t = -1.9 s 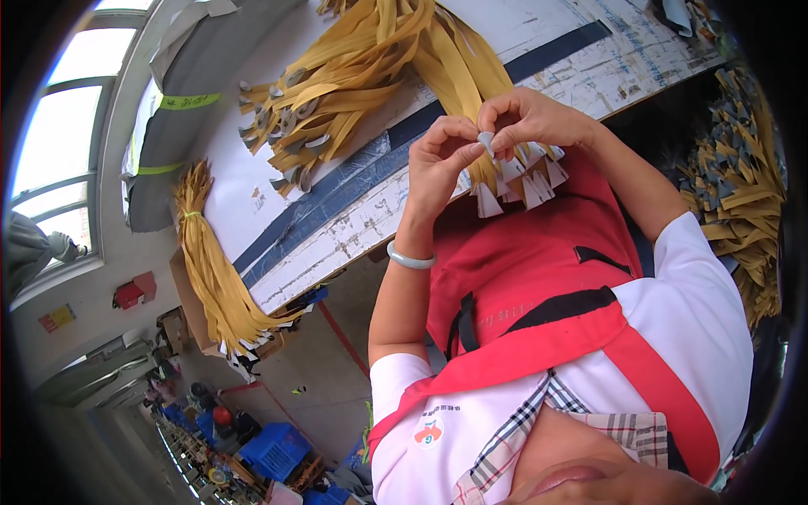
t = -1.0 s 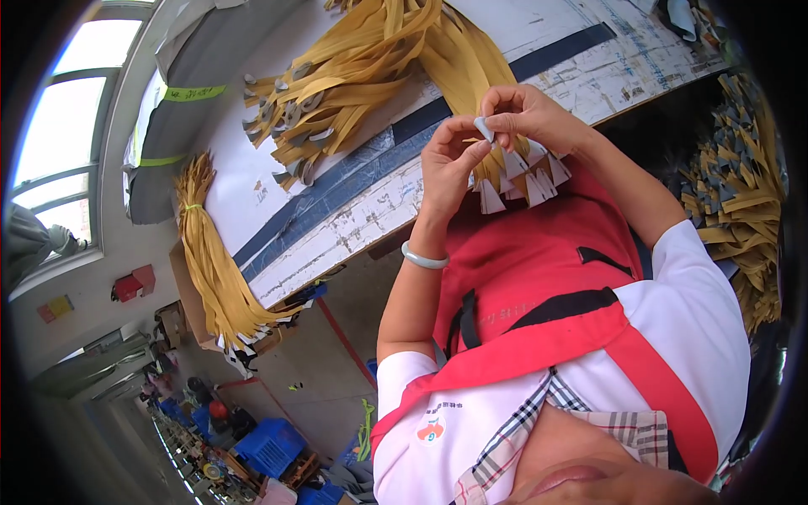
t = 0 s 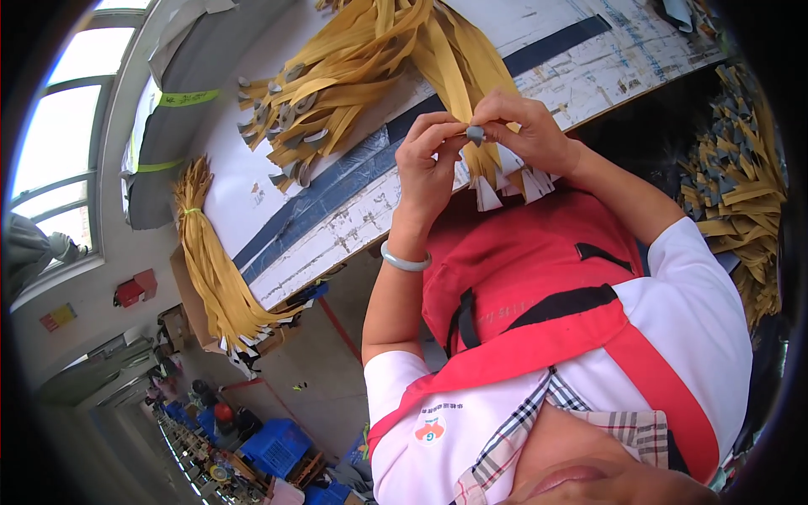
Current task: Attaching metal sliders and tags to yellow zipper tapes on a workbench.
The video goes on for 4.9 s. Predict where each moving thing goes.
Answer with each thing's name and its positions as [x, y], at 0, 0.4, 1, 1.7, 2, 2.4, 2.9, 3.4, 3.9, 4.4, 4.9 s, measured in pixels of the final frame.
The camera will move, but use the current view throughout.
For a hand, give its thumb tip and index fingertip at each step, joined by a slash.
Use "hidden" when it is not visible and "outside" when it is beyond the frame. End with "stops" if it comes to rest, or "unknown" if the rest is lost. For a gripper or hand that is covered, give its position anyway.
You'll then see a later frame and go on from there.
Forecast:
yellow zipper tape with grey end tab: [448, 73] [413, 75] hidden hidden hidden hidden hidden hidden hidden hidden hidden
yellow zipper tape with grey end tab: hidden hidden [480, 85] [464, 74] [454, 69] [446, 64] [452, 78] hidden hidden hidden hidden
yellow zipper tape with grey end tab: hidden hidden hidden hidden hidden hidden hidden [475, 86] [457, 85] [434, 94] [438, 82]
left hand: [463, 138]/[464, 127] [382, 138]/[382, 141] [480, 156]/[481, 148] [493, 146]/[490, 136] [476, 141]/[473, 131] [449, 123]/[448, 125] [459, 145]/[457, 144] [358, 139]/[355, 131] [487, 167]/[483, 150] [462, 166]/[458, 157] [451, 150]/[444, 147]
right hand: [482, 125]/[478, 126] [521, 74]/[527, 81] [531, 160]/[524, 153] [506, 139]/[505, 129] [492, 147]/[500, 135] [469, 123]/[474, 117] [473, 121]/[480, 130] [509, 172]/[501, 161] [485, 153]/[491, 150] [468, 168]/[472, 157] [455, 134]/[461, 131]

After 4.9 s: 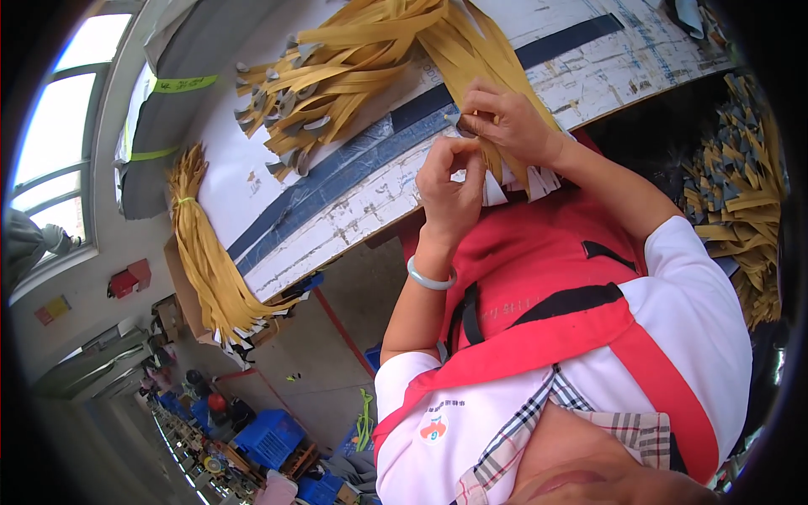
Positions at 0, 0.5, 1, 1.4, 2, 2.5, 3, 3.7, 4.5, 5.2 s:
yellow zipper tape with grey end tab: [451, 71] [447, 87] hidden hidden hidden hidden hidden hidden hidden hidden
yellow zipper tape with grey end tab: hidden hidden [485, 94] [474, 93] [466, 100] [467, 89] [460, 104] hidden hidden hidden
yellow zipper tape with grey end tab: hidden hidden hidden hidden hidden hidden hidden [501, 78] [458, 85] [458, 81]
left hand: [461, 142]/[454, 138] [464, 148]/[455, 150] [398, 155]/[395, 150] [498, 191]/[493, 174] [487, 185]/[479, 183] [469, 169]/[463, 154] [483, 174]/[475, 173] [463, 163]/[463, 155] [488, 162]/[476, 150] [481, 151]/[477, 142]
right hand: [466, 126]/[472, 122] [473, 127]/[486, 140] [538, 196]/[530, 193] [506, 180]/[508, 177] [495, 178]/[500, 171] [490, 154]/[488, 153] [505, 149]/[511, 152] [548, 154]/[541, 148] [491, 145]/[496, 143] [486, 128]/[490, 124]

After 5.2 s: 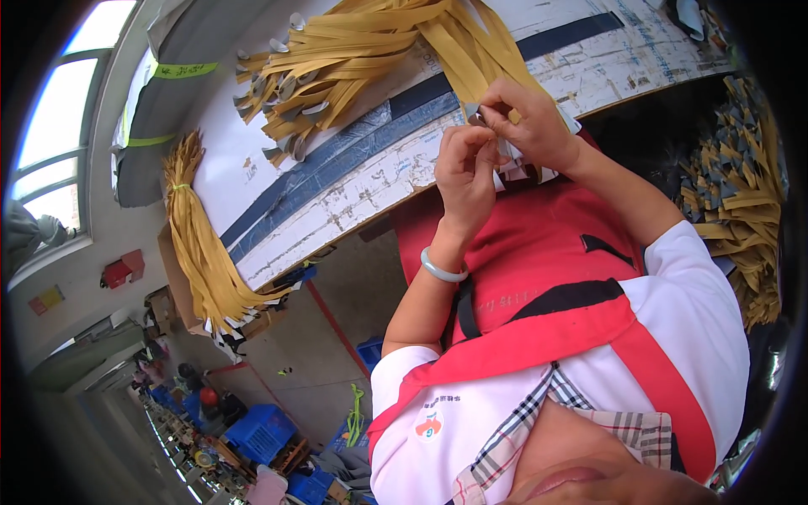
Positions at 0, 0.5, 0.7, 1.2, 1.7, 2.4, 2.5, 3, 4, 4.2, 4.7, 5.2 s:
yellow zipper tape with grey end tab: [457, 68] [447, 82] [432, 82] hidden hidden hidden hidden hidden hidden hidden hidden hidden
yellow zipper tape with grey end tab: hidden hidden hidden hidden [492, 71] [478, 56] [474, 57] [466, 55] hidden hidden hidden hidden
yellow zipper tape with grey end tab: hidden hidden hidden hidden hidden hidden hidden hidden [489, 77] [484, 78] [459, 76] [450, 69]
left hand: [478, 138]/[475, 129] [473, 145]/[467, 145] [466, 146]/[459, 150] [402, 140]/[401, 134] [512, 153]/[521, 136] [493, 131]/[488, 124] [489, 132]/[484, 124] [473, 113]/[470, 106] [300, 110]/[301, 107] [448, 142]/[449, 135] [480, 154]/[476, 146] [459, 132]/[457, 130]
right hand: [484, 114]/[488, 111] [480, 132]/[482, 135] [484, 118]/[488, 123] [543, 113]/[549, 110] [527, 157]/[528, 152] [505, 131]/[504, 124] [499, 132]/[504, 128] [497, 109]/[499, 105] [514, 159]/[510, 152] [504, 171]/[507, 164] [486, 143]/[489, 141] [468, 121]/[477, 115]

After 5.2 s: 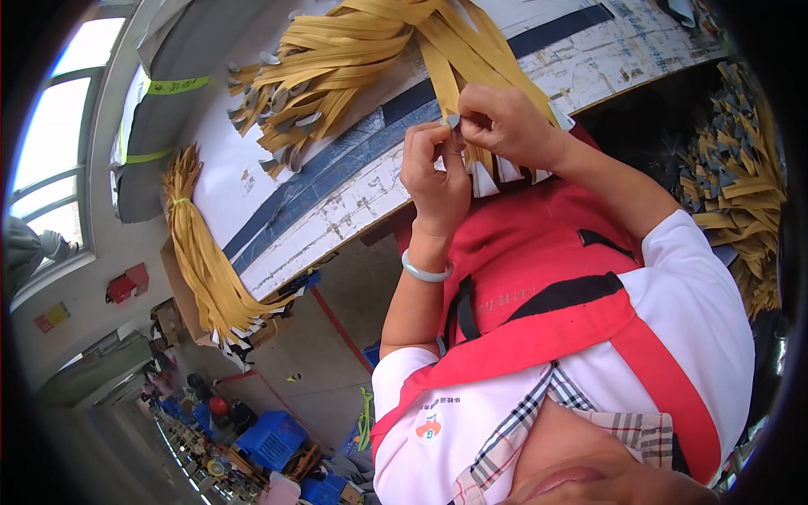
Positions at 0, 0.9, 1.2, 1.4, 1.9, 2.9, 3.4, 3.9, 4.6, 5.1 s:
yellow zipper tape with grey end tab: hidden hidden [491, 82] [489, 82] [488, 83] [451, 84] [446, 86] hidden hidden hidden
left hand: [453, 136]/[450, 134] [274, 159]/[272, 154] [411, 150]/[408, 143] [449, 162]/[448, 157] [475, 179]/[476, 171] [462, 160]/[460, 163] [465, 159]/[461, 154] [289, 152]/[287, 146] [495, 183]/[497, 171] [515, 188]/[519, 181]
right hand: [461, 125]/[470, 118] [521, 144]/[529, 144] [543, 167]/[541, 166] [542, 170]/[540, 168] [532, 175]/[532, 171] [472, 151]/[483, 143] [480, 133]/[486, 143] [526, 113]/[534, 119] [556, 163]/[557, 158] [560, 155]/[557, 148]

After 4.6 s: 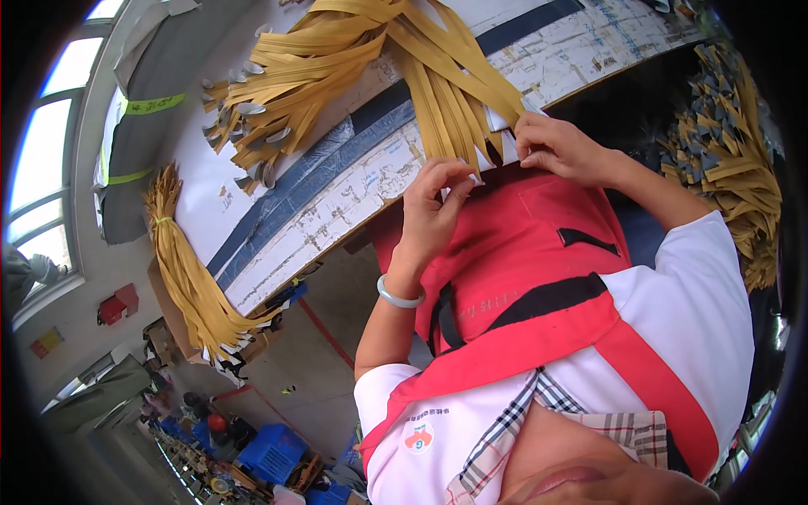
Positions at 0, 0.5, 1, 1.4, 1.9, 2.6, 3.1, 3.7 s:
yellow zipper tape with grey end tab: [472, 68] [476, 65] [479, 65] [478, 65] [446, 79] [423, 84] [419, 85] hidden
left hand: [468, 182]/[468, 170] [489, 186]/[492, 179] [496, 191]/[499, 184] [500, 196]/[502, 188] [480, 178]/[473, 165] [444, 157]/[434, 157] [443, 161]/[435, 151] [239, 201]/[234, 191]
right hand: [529, 158]/[530, 153] [534, 149]/[531, 142] [535, 145]/[530, 143] [532, 143]/[526, 140] [480, 160]/[480, 154] [450, 157]/[455, 148] [449, 135]/[451, 138] [513, 83]/[520, 87]

